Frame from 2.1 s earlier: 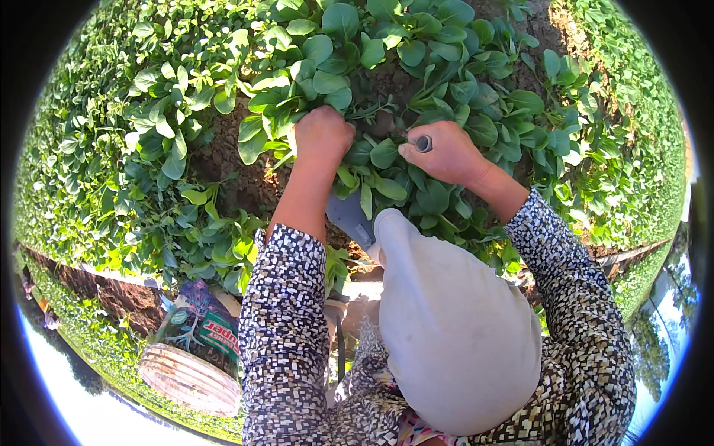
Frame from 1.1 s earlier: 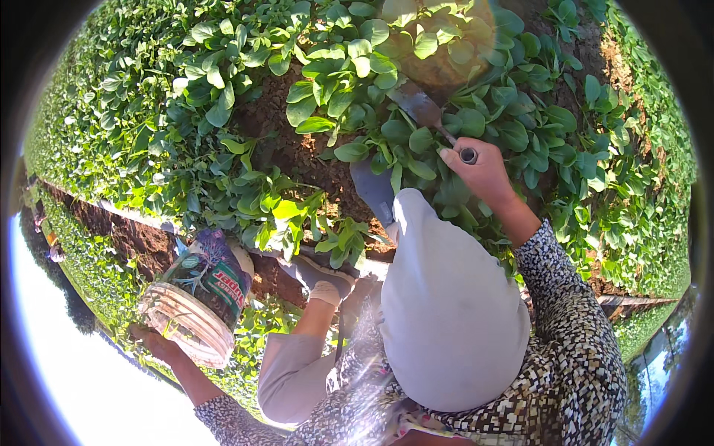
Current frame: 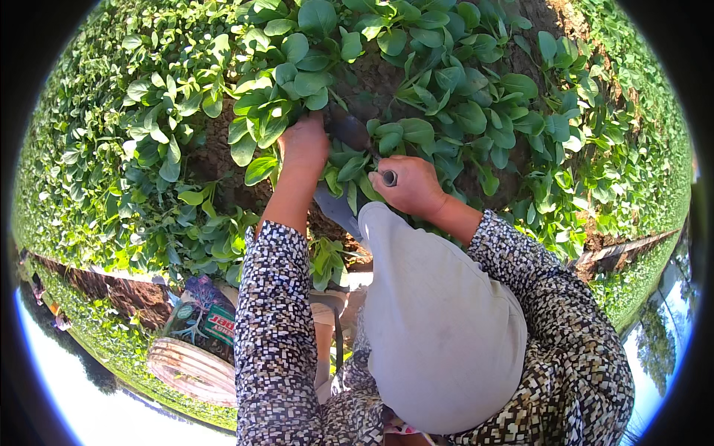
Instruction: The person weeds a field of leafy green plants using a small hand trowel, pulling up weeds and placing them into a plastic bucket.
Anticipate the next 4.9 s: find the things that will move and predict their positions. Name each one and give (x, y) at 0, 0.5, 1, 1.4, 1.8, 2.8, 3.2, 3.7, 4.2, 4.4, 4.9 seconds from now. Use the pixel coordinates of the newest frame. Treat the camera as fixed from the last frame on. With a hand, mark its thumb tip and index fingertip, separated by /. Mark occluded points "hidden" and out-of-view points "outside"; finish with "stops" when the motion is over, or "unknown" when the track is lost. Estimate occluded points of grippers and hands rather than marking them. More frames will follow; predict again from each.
small metal hand trowel: (364, 146) (385, 112) (373, 120) (351, 103) (354, 107) (334, 107) (326, 108) (295, 94) (403, 104) (393, 73) (400, 70)
bunch of pulled weeds: hidden hidden hidden hidden hidden hidden (237, 50) (238, 42) (230, 51) outside (330, 79)
left hand: (318, 129)/(314, 117) (203, 128)/(204, 126) (312, 129)/(314, 108) (314, 143)/(316, 121) (252, 117)/(252, 106) (249, 98)/(243, 94) (272, 60)/(246, 49) (254, 56)/(247, 56) (243, 60)/(255, 49) (307, 17)/(311, 5) (334, 114)/(347, 100)
right hand: (374, 176)/(387, 180) (398, 152)/(416, 155) (391, 143)/(416, 151) (361, 123)/(387, 129) (345, 118)/(367, 117) (326, 116)/(351, 118) (310, 113)/(330, 116) (285, 105)/(306, 105) (413, 126)/(432, 144) (404, 86)/(421, 107) (417, 87)/(432, 109)

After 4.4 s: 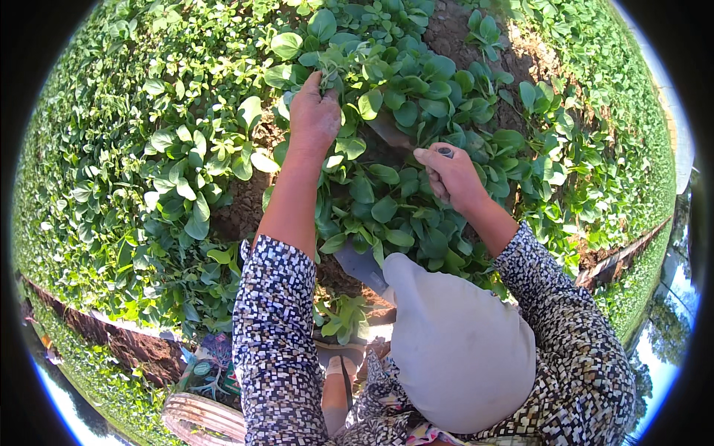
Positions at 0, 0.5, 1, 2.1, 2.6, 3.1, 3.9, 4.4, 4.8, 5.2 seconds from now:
small metal hand trowel: (408, 144) (413, 140) (417, 143) (393, 124) (390, 144) (385, 144) (368, 145) (369, 148) (364, 155) (338, 129)
bunch of pulled weeds: (332, 67) (348, 149) (323, 71) (269, 123) (345, 96) (344, 106) (301, 94) (263, 115) (306, 84) (307, 80)
left hand: (333, 89)/(335, 77) (353, 180)/(365, 167) (336, 88)/(337, 84) (274, 121)/(284, 120) (345, 112)/(337, 98) (332, 124)/(331, 116) (320, 121)/(299, 103) (285, 114)/(277, 113) (317, 99)/(294, 86) (317, 88)/(303, 79)
right hand: (418, 155)/(433, 172) (429, 154)/(441, 173) (402, 145)/(418, 158) (387, 131)/(395, 137) (404, 163)/(423, 167) (383, 156)/(396, 163) (355, 157)/(373, 162) (355, 156)/(370, 161) (344, 155)/(358, 164) (330, 135)/(343, 134)

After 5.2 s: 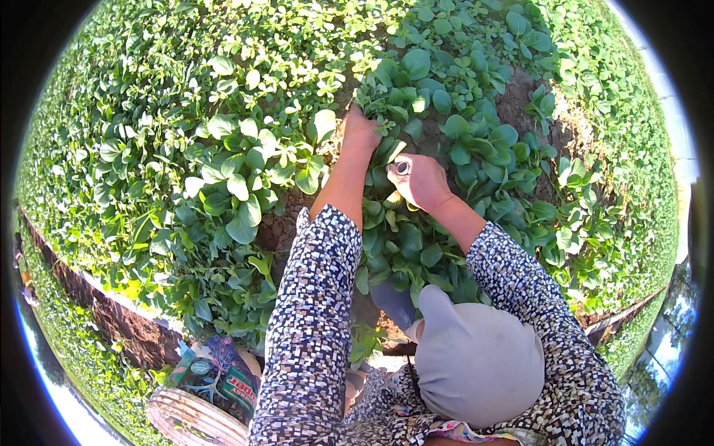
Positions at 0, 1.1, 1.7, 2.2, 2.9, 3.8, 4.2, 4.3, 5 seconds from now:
small metal hand trowel: (397, 166) (426, 168) (436, 172) (383, 201) (488, 256) outside (239, 428) (258, 428) (257, 416)
plastic bucket with printed label: (205, 396) (205, 396) (205, 396) (205, 396) (204, 404) (198, 385) (203, 409) (204, 414) (195, 395)
bunch of pulled weeds: (368, 106) (308, 135) (296, 155) (254, 277) (185, 392) hidden hidden hidden hidden
left hand: (380, 119)/(367, 105) (306, 128)/(318, 126) (275, 159)/(291, 153) (244, 283)/(261, 274) (190, 405)/(173, 407) (188, 414)/(186, 421) (219, 427)/(217, 417) (223, 427)/(222, 418) (220, 412)/(219, 402)
right hand: (389, 171)/(400, 172) (416, 178)/(427, 180) (431, 183)/(447, 189) (409, 213)/(425, 224) (524, 264)/(529, 274) outside (248, 430)/(254, 421) (265, 428)/(271, 419) (254, 418)/(255, 404)

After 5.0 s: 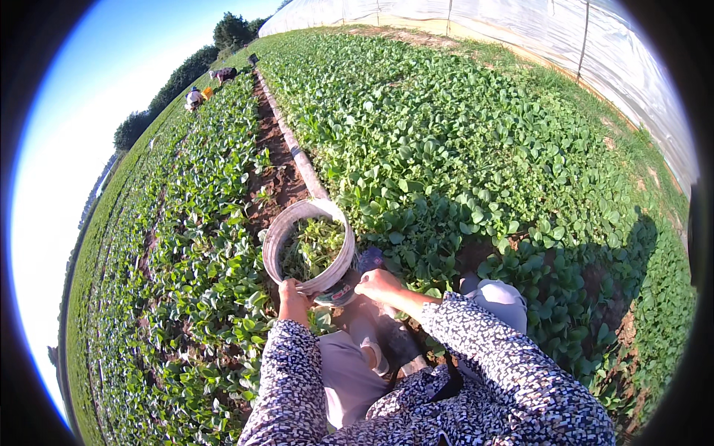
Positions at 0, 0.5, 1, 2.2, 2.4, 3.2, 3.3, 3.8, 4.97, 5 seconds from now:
small metal hand trowel: (357, 292) (347, 252) (363, 213) (505, 193) (491, 168) (457, 135) (448, 133) (412, 153) (500, 271) (501, 270)
plastic bucket with printed label: (315, 251) (301, 217) (295, 210) (311, 211) stops
left hand: (299, 279)/(302, 278) (293, 252)/(284, 247) (296, 239)/(297, 243) (398, 405)/(396, 409) (402, 413)/(400, 418) (410, 329)/(413, 335) (411, 328)/(414, 333) (425, 325)/(428, 329) (464, 277)/(466, 275) (468, 271)/(471, 269)
right hand: (360, 288)/(366, 288) (350, 266)/(354, 265) (370, 223)/(375, 224) (508, 181)/(512, 190) (489, 148)/(493, 158) (449, 141)/(449, 149) (441, 146)/(442, 151) (396, 175)/(399, 178) (498, 280)/(499, 289) (497, 279)/(499, 287)

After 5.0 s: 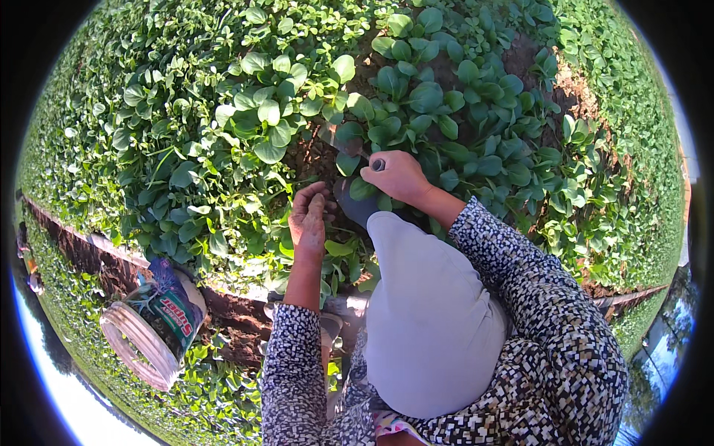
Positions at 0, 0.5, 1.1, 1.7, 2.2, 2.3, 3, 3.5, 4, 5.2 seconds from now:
small metal hand trowel: (357, 151) (344, 146) (335, 140) (363, 147) (367, 151) (376, 151) (377, 166) (358, 159) (328, 145) (354, 156)
bunch of pulled weeds: hidden hidden (280, 112) (285, 115) (308, 102) (320, 101) (310, 120) (308, 189) (276, 170) (299, 137)
left hand: (316, 196)/(317, 185) (281, 132)/(266, 113) (298, 120)/(288, 107) (290, 117)/(300, 120) (328, 107)/(321, 96) (332, 112)/(327, 104) (320, 124)/(317, 120) (308, 176)/(309, 172) (274, 150)/(281, 155) (313, 136)/(291, 131)
right hand: (363, 173)/(374, 175) (357, 170)/(370, 169) (342, 155)/(355, 154) (378, 173)/(392, 178) (369, 161)/(381, 165) (373, 160)/(384, 164) (381, 170)/(387, 171) (383, 177)/(395, 185) (342, 166)/(357, 168) (372, 178)/(390, 181)

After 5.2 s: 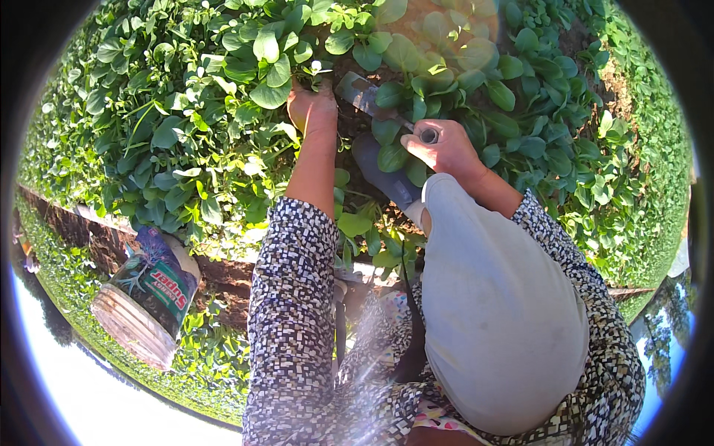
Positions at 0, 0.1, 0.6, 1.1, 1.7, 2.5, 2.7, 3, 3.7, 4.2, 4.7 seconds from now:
small metal hand trowel: (386, 111) (381, 110) (377, 108) (372, 107) (339, 131) (341, 133) (333, 130) (330, 125) (314, 127) (320, 135) (310, 156)
bunch of pulled weeds: (312, 83) (308, 75) (299, 82) (304, 172) (275, 159) (270, 123) (265, 139) (318, 209) (267, 194) (261, 156) (252, 172)
left hand: (330, 81)/(302, 75) (323, 72)/(287, 71) (308, 80)/(290, 80) (303, 166)/(312, 162) (270, 154)/(280, 158) (288, 126)/(285, 127) (284, 128)/(291, 135) (333, 209)/(339, 204) (269, 200)/(275, 192) (296, 148)/(269, 162) (276, 168)/(268, 164)
right hand: (406, 141)/(425, 146) (400, 141)/(420, 145) (397, 141)/(418, 147) (393, 141)/(413, 144) (367, 157)/(381, 154) (346, 147)/(355, 144) (354, 151)/(363, 148) (351, 142)/(367, 140) (344, 131)/(352, 124) (346, 148)/(353, 141) (325, 163)/(333, 159)

